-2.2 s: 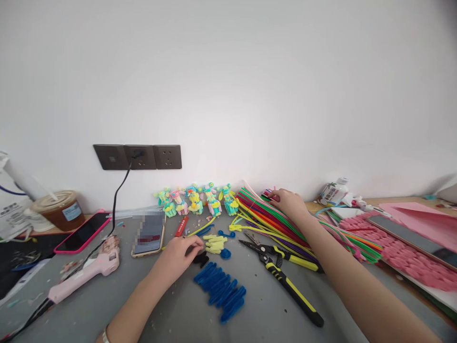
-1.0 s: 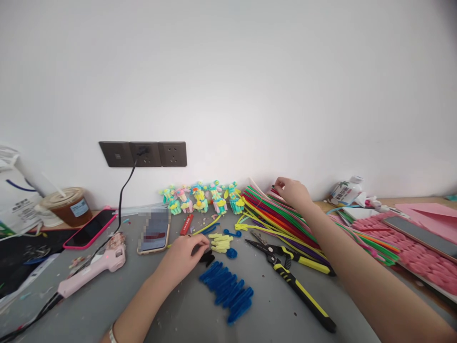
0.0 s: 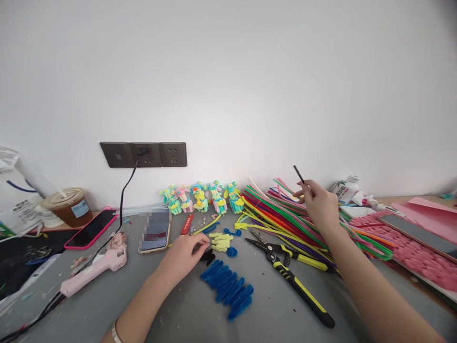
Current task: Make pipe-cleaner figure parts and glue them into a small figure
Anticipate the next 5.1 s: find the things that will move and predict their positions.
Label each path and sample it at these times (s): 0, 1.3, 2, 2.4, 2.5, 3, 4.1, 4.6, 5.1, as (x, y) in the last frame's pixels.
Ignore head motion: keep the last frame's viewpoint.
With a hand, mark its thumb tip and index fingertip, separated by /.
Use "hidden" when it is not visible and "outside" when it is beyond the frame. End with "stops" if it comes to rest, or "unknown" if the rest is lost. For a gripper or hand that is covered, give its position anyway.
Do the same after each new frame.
black pipe cleaner: (306, 185) (241, 222) (226, 233) (230, 224) (230, 223) (236, 218) (245, 216) (237, 217) (234, 290)
left hand: (206, 244)/(212, 247) (199, 222)/(202, 224) (187, 215)/(187, 213) (184, 214)/(179, 214) (184, 214)/(179, 213) (178, 214)/(176, 212) (216, 238)/(214, 240) (191, 217)/(188, 220) (212, 233)/(209, 232)
right hand: (302, 186)/(295, 187) (263, 196)/(255, 209) (245, 208)/(238, 203) (259, 200)/(257, 195) (262, 197)/(258, 196) (281, 194)/(262, 195) (236, 219)/(233, 219) (268, 195)/(265, 206) (226, 230)/(226, 257)

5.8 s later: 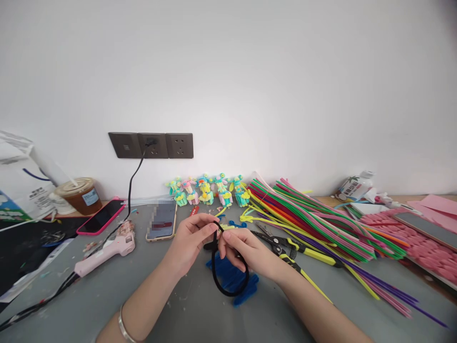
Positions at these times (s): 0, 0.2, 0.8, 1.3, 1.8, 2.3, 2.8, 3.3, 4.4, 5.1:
black pipe cleaner: (232, 293) (232, 296) (240, 286) (222, 207) (236, 226) (246, 216) (238, 207) (243, 208) (216, 221) (218, 220)
yellow and black wire cutters: (288, 252) (288, 252) (288, 252) (288, 252) (288, 252) (288, 252) (288, 252) (288, 252) (288, 252) (303, 262)
left hand: (220, 224)/(219, 222) (220, 225)/(219, 222) (211, 218)/(208, 222) (193, 204)/(190, 204) (198, 215)/(199, 210) (213, 218)/(210, 216) (207, 217)/(206, 214) (216, 217)/(211, 217) (223, 224)/(219, 243) (220, 226)/(212, 244)
right hand: (223, 232)/(222, 258) (222, 233)/(222, 261) (224, 231)/(228, 262) (247, 204)/(244, 212) (232, 243)/(227, 201) (236, 216)/(229, 213) (246, 209)/(245, 203) (253, 202)/(245, 203) (247, 223)/(244, 222) (302, 269)/(311, 271)

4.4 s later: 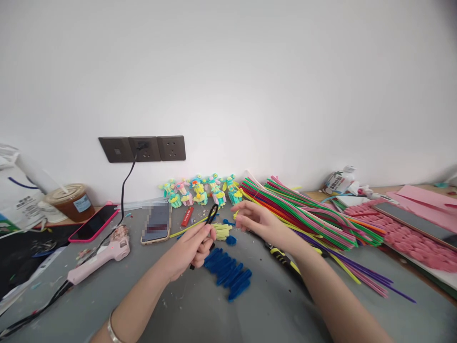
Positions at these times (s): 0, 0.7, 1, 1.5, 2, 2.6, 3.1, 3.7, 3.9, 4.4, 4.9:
black pipe cleaner: (208, 221) (211, 220) (215, 225) (219, 229) (211, 220) (189, 205) (209, 222) (217, 237) (218, 241) (221, 234) (219, 228)
yellow and black wire cutters: (280, 255) (289, 254) (269, 270) (261, 264) (283, 240) (274, 239) (274, 243) stops
black pipe cleaner half: hidden hidden hidden hidden (214, 219) (177, 240) stops
left hand: (215, 223)/(212, 241) (213, 226)/(206, 243) (215, 230)/(209, 248) (217, 233)/(209, 251) (210, 227)/(208, 237) (193, 211)/(194, 214) (205, 216)/(211, 218) (215, 224)/(211, 227) (219, 230)/(211, 238) (222, 239)/(218, 247) (222, 236)/(220, 227)
right hand: (238, 221)/(236, 220) (291, 261)/(299, 263) (275, 280)/(266, 281) (259, 254)/(256, 282) (269, 245)/(277, 248) (262, 235)/(261, 222) (220, 224)/(216, 222) (224, 219)/(220, 217) (223, 219)/(219, 223) (219, 225)/(219, 230) (225, 218)/(226, 222)

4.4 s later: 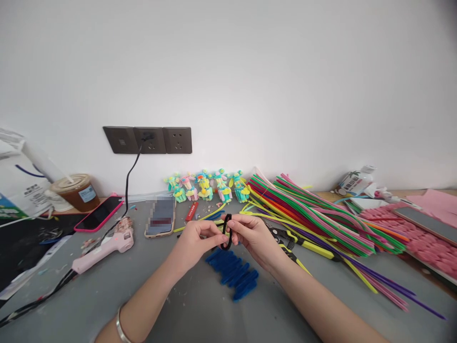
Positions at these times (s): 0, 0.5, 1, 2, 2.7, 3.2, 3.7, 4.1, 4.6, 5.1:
black pipe cleaner: (227, 232) (225, 225) (224, 219) (216, 219) (213, 212) (220, 217) (220, 217) (223, 221) (212, 209) (214, 209)
yellow and black wire cutters: (289, 244) (289, 244) (289, 244) (289, 244) (293, 244) (277, 270) (264, 270) (261, 262) (300, 248) (279, 244)
left hand: (229, 237)/(224, 245) (228, 234)/(226, 224) (220, 222)/(218, 216) (222, 224)/(226, 223) (216, 217)/(218, 221) (219, 221)/(225, 225) (218, 222)/(226, 219) (221, 228)/(229, 227) (211, 215)/(216, 219) (214, 215)/(208, 220)
right hand: (226, 222)/(226, 227) (233, 215)/(233, 219) (235, 215)/(234, 217) (222, 227)/(222, 230) (299, 259)/(308, 249) (292, 271)/(264, 294) (273, 271)/(250, 294) (264, 259)/(252, 282) (287, 251)/(287, 239) (259, 239)/(256, 220)

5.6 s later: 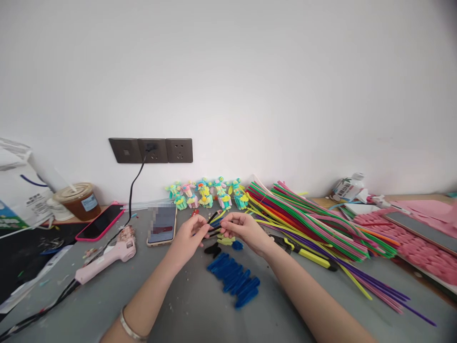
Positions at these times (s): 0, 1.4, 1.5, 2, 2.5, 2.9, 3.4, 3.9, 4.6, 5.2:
black pipe cleaner: (216, 227) (225, 229) (224, 230) (225, 219) (224, 233) (224, 220) (223, 236) (219, 222) (219, 224) (220, 236)
short black pipe cleaner piece: (212, 217) (196, 226) (198, 227) (215, 232) (215, 233) (215, 234) (213, 234) (212, 234) hidden hidden
left hand: (214, 225)/(208, 229) (227, 243)/(223, 247) (227, 243)/(223, 247) (215, 221)/(211, 227) (227, 243)/(224, 249) (216, 220)/(213, 228) (223, 241)/(221, 247) (214, 219)/(212, 227) (218, 224)/(216, 227) (221, 239)/(219, 246)
right hand: (220, 222)/(221, 226) (225, 223)/(227, 228) (225, 224)/(226, 228) (228, 217)/(227, 218) (221, 227)/(226, 231) (228, 217)/(228, 219) (222, 225)/(226, 230) (226, 220)/(227, 224) (227, 220)/(230, 224) (221, 230)/(224, 234)

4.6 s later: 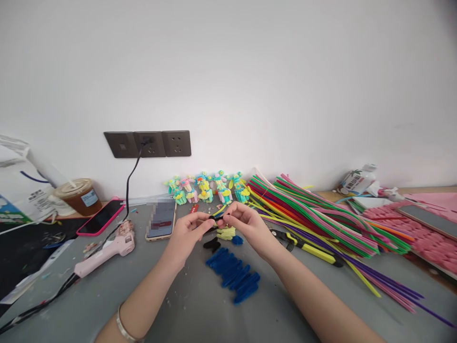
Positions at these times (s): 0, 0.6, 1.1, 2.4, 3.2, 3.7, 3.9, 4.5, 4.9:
black pipe cleaner: (216, 218) (218, 230) (216, 217) (221, 226) stops
short black pipe cleaner piece: hidden hidden hidden hidden (201, 224) (201, 232) (200, 233) stops
left hand: (215, 218)/(214, 221) (219, 234)/(217, 241) (217, 218)/(215, 225) (223, 223)/(220, 232) (216, 223)/(216, 218) (219, 229)/(220, 225) (218, 228)/(220, 226) (216, 226)/(219, 227) (214, 226)/(218, 227)
right hand: (224, 214)/(228, 218) (219, 225)/(222, 229) (220, 220)/(223, 223) (223, 222)/(223, 224) (226, 212)/(229, 219) (224, 217)/(227, 223) stops

